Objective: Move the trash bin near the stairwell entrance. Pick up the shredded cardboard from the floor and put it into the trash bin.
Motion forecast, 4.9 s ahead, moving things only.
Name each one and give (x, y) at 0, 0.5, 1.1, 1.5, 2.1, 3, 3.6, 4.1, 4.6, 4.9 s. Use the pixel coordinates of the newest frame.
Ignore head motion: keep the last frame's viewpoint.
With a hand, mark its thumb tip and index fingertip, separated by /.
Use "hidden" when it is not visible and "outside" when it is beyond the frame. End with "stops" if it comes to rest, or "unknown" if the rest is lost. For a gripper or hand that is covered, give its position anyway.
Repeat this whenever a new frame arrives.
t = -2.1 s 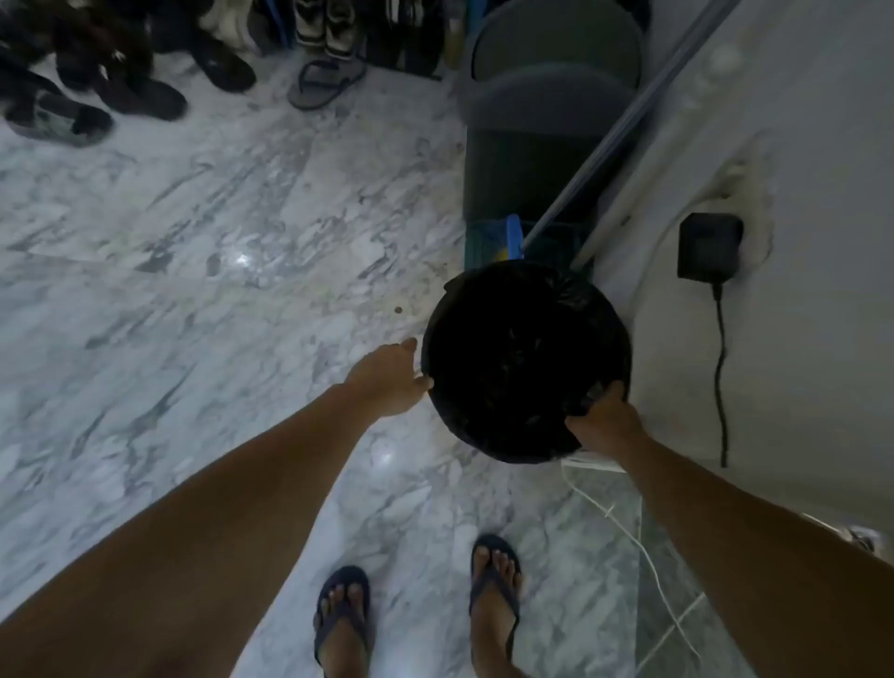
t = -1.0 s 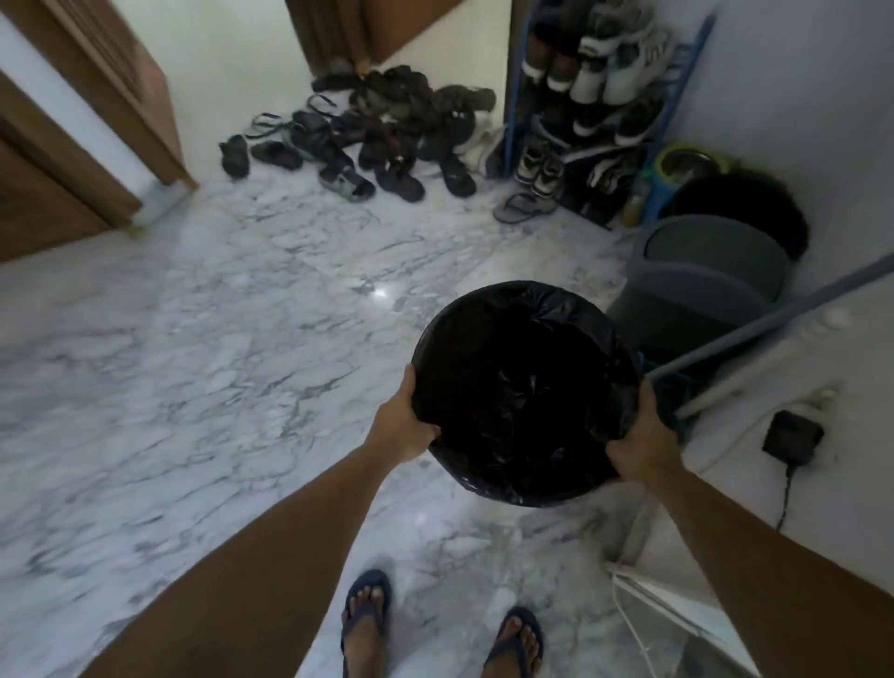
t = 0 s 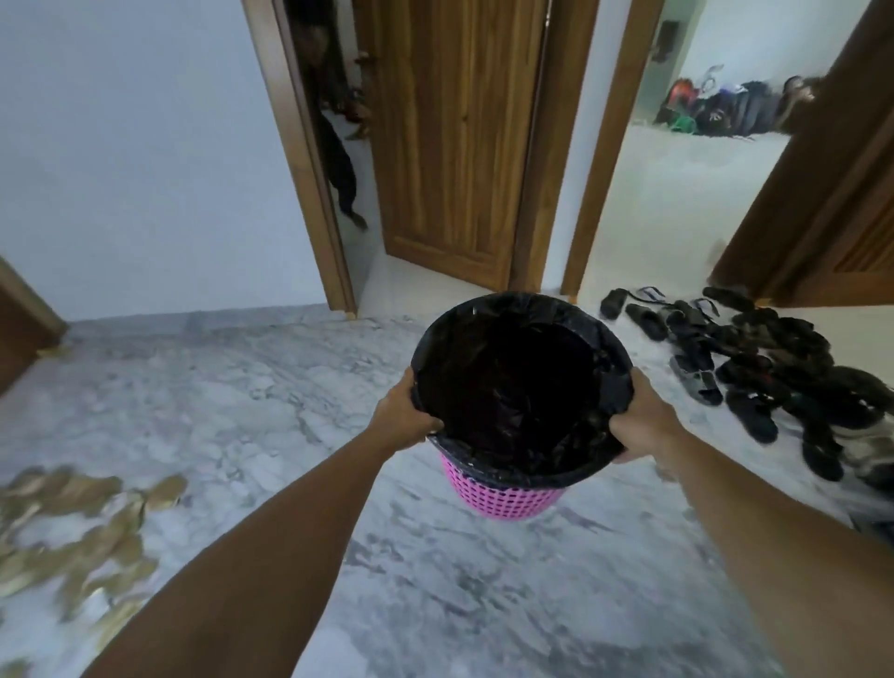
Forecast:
pink trash bin with black liner: (518, 403) (338, 357) (153, 356) (25, 402) outside outside outside stops
cardboard scraps with PICO print: hidden hidden hidden hidden hidden (119, 619) (119, 619) (119, 619) (117, 611) (111, 593)
left hand: (445, 426)/(428, 368) (250, 383)/(228, 349) (70, 392)/(29, 388) outside outside outside outside (117, 604)/(59, 626) (135, 619)/(82, 605) (122, 592)/(82, 600)
right hand: (608, 426)/(614, 369) (384, 334)/(387, 301) (203, 292)/(191, 276) (67, 341)/(67, 328) outside outside (3, 598)/(4, 595) (111, 528)/(102, 528) (117, 534)/(90, 548) (108, 548)/(90, 554)

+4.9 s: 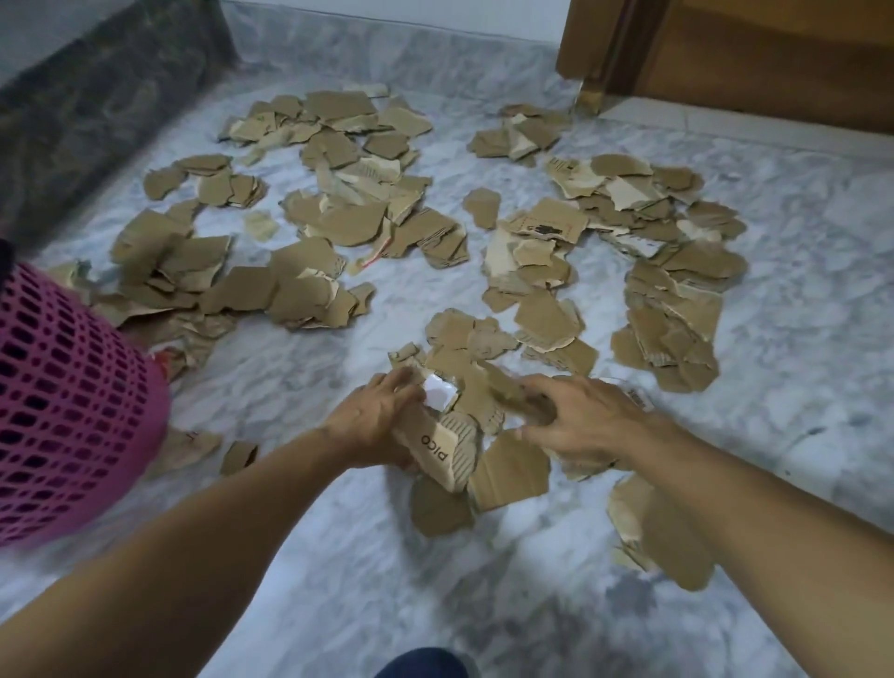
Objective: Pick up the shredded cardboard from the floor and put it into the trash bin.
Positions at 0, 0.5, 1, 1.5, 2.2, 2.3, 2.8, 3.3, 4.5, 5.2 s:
cardboard scraps with PICO print: (436, 431) (461, 439) (467, 436) (483, 496) (466, 481) (449, 450) (158, 304) outside hidden hidden
cardboard scraps with barcode label: (538, 433) (558, 439) (592, 444) (645, 500) (623, 469) (619, 443) (427, 264) outside hidden hidden
small bunch of brown cardboard scraps: hidden hidden hidden hidden hidden hidden hidden hidden (432, 348) (505, 344)
left hand: (415, 465)/(426, 386) (479, 413)/(403, 364) (485, 412)/(445, 392) (510, 513)/(466, 422) (481, 487)/(463, 441) (461, 460)/(446, 414) (128, 287)/(68, 236) outside (53, 147)/(20, 138) (502, 400)/(458, 323)
right hand: (519, 425)/(518, 382) (546, 421)/(629, 393) (594, 435)/(618, 410) (638, 510)/(726, 466) (614, 472)/(672, 410) (606, 450)/(667, 374) (426, 282)/(518, 135) outside (229, 170)/(240, 161) (615, 326)/(656, 298)

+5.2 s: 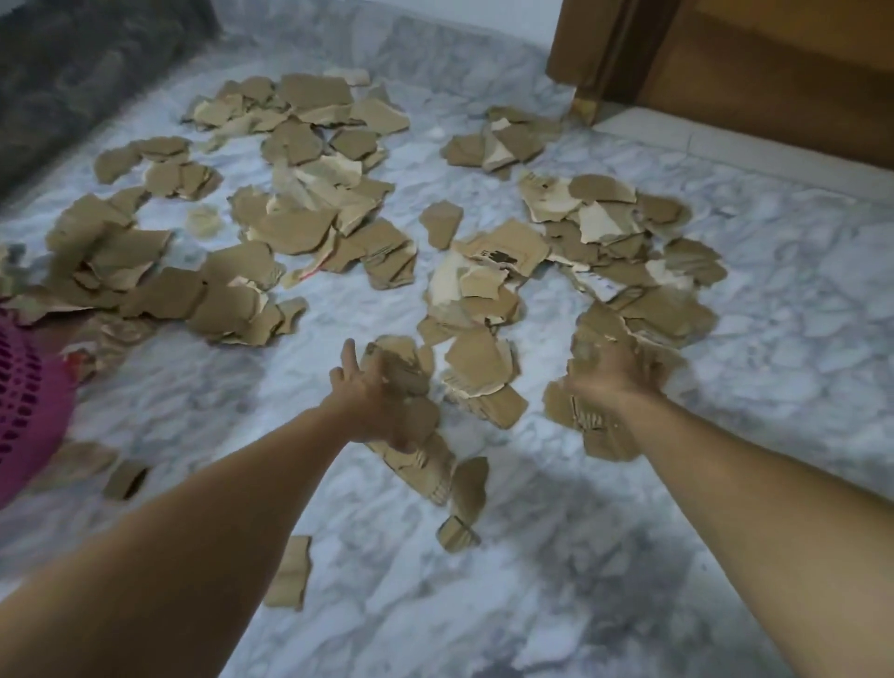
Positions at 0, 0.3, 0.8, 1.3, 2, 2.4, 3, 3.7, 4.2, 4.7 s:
small bunch of brown cardboard scraps: (402, 398) (423, 396) (441, 377) (420, 405) (435, 406) (424, 420) (404, 415) (305, 503) (297, 539) (309, 520)
large bunch of brown cardboard scraps: (598, 398) (605, 392) (594, 359) (520, 382) (514, 382) (511, 403) (497, 439) (468, 475) (454, 465) (415, 446)
left hand: (409, 448)/(383, 356) (419, 434)/(407, 345) (417, 400)/(403, 371) (413, 448)/(382, 348) (424, 454)/(424, 365) (422, 456)/(418, 385) (416, 439)/(393, 398) (336, 499)/(290, 465) (276, 594)/(281, 489) (300, 560)/(282, 501)
right hand: (550, 378)/(606, 349) (565, 399)/(632, 341) (579, 376)/(601, 342) (507, 398)/(537, 355) (500, 394)/(539, 322) (496, 408)/(525, 323) (509, 409)/(506, 366) (470, 478)/(465, 422) (463, 513)/(513, 415) (445, 475)/(470, 410)

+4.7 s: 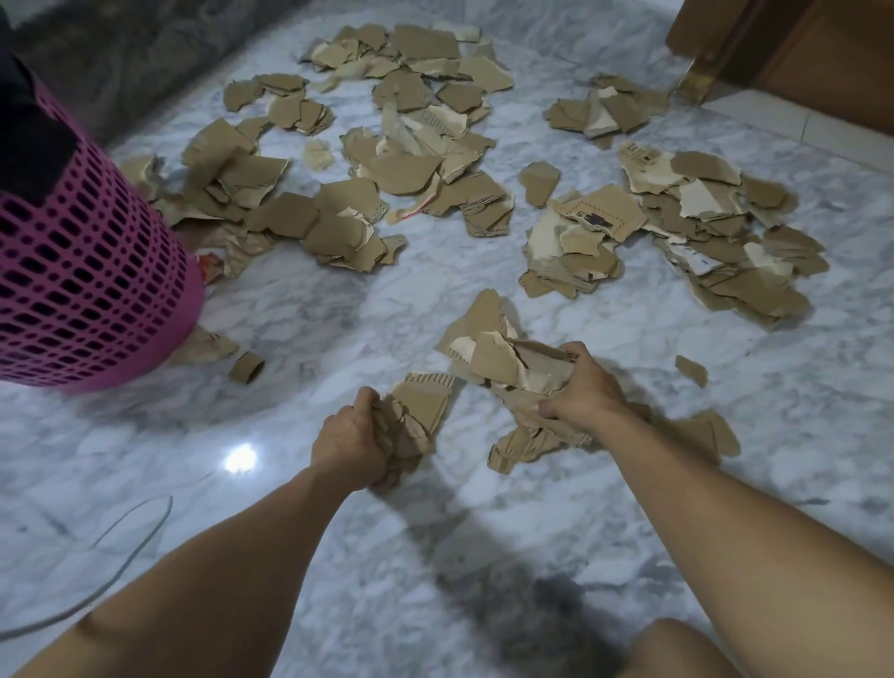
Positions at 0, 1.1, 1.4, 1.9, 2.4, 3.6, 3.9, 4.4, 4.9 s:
small bunch of brown cardboard scraps: (412, 419) (314, 243) outside outside hidden hidden hidden hidden hidden
large bunch of brown cardboard scraps: (514, 370) (449, 238) outside outside hidden hidden hidden hidden hidden
handful of flat cardboard scraps: (698, 436) (698, 436) (698, 436) hidden hidden (679, 445) (686, 409) (679, 363) (597, 398)
left hand: (388, 461)/(376, 408) (304, 316)/(274, 228) (12, 138)/outside outside outside (513, 472)/(575, 420) (520, 451)/(543, 432) (514, 408)/(523, 387) (463, 377)/(480, 374)
right hand: (528, 408)/(555, 355) (453, 271)/(501, 214) (203, 38)/outside outside outside (673, 483)/(680, 423) (676, 429)/(684, 402) (674, 384)/(691, 362) (583, 426)/(612, 384)

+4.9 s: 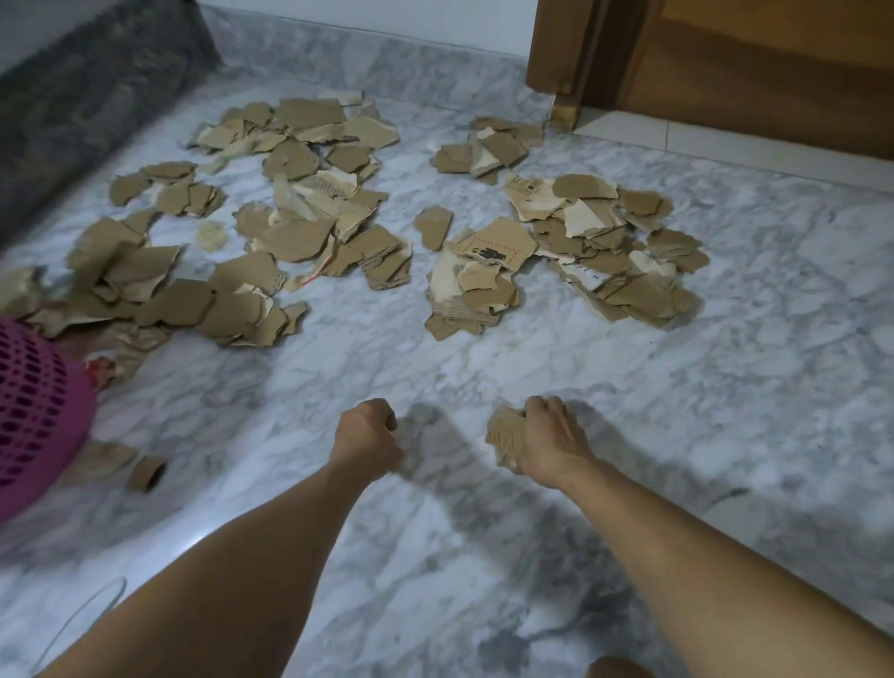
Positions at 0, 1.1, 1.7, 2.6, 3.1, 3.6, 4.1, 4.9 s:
pink trash bin with black liner: (35, 412) (35, 412) (35, 412) (35, 412) (35, 412) outside outside outside
handful of flat cardboard scraps: (507, 433) (201, 326) (187, 331) outside outside hidden hidden hidden
small curled cardboard scraps: (123, 467) (136, 437) (169, 428) outside outside hidden hidden hidden
left hand: (373, 439)/(392, 431) (184, 436)/(112, 413) (156, 438)/(142, 428) outside outside outside outside outside
right hand: (505, 462)/(529, 413) (228, 350)/(233, 297) (228, 354)/(226, 311) (82, 232)/(91, 169) outside outside outside outside

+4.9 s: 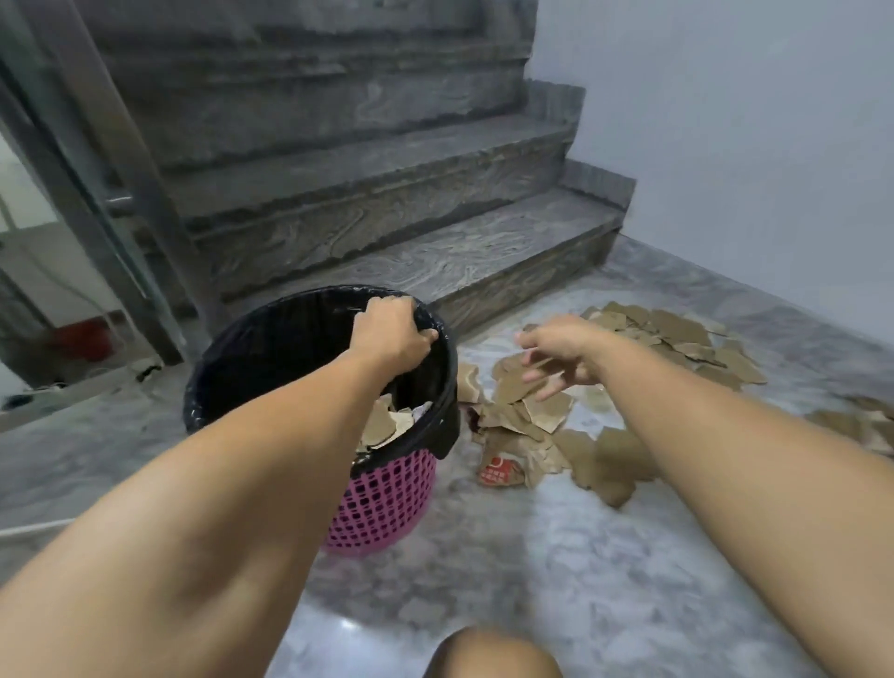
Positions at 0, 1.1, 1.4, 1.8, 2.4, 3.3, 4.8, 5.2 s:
bunch of cardboard scraps with red-striped strip: (559, 440) (570, 450) (589, 440) (614, 444) (602, 444) (585, 440) (353, 404) (395, 405)
left hand: (434, 327)/(412, 318) (542, 427)/(465, 436) (530, 407)/(461, 430) (548, 422)/(490, 421) (561, 406)/(511, 426) (566, 435)/(548, 418) (319, 370)/(293, 368) (437, 298)/(434, 299)
right hand: (514, 339)/(519, 350) (609, 482)/(597, 414) (624, 404)/(650, 394) (666, 414)/(709, 414) (634, 414)/(684, 414) (606, 445)/(610, 437) (379, 319)/(405, 327) (537, 291)/(542, 301)

